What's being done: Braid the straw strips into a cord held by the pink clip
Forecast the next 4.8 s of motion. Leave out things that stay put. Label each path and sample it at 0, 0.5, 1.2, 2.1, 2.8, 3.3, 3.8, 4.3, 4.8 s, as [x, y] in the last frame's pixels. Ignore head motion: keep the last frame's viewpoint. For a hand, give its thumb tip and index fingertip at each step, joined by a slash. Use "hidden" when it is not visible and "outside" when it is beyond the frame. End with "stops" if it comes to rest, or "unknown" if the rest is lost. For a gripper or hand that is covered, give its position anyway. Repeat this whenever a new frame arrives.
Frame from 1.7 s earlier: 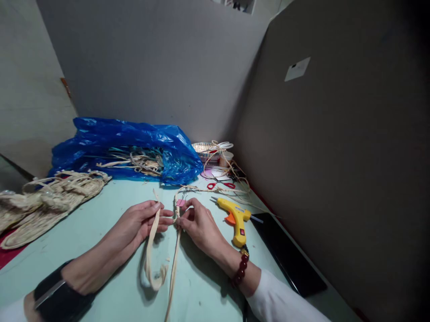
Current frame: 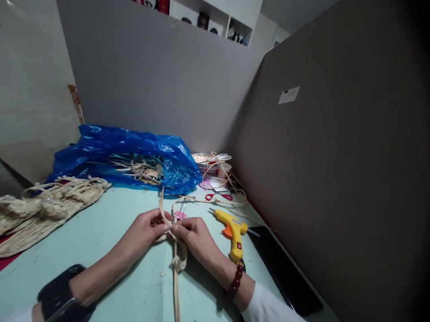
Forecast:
curled straw strip: [179, 241] [175, 240] [175, 243] [151, 223] [150, 229] [130, 173] [124, 165] [118, 156] [134, 256]
left hand: [175, 223]/[173, 220] [173, 224]/[171, 220] [171, 228]/[172, 223] [141, 197]/[140, 193] [173, 216]/[168, 221] [132, 163]/[131, 165] unknown
right hand: [174, 228]/[175, 241] [172, 227]/[170, 236] [174, 233]/[168, 238] [180, 224]/[174, 231] [175, 229]/[173, 237] [176, 229]/[166, 239] [172, 228]/[169, 237] [173, 226]/[166, 238] [174, 227]/[180, 218]

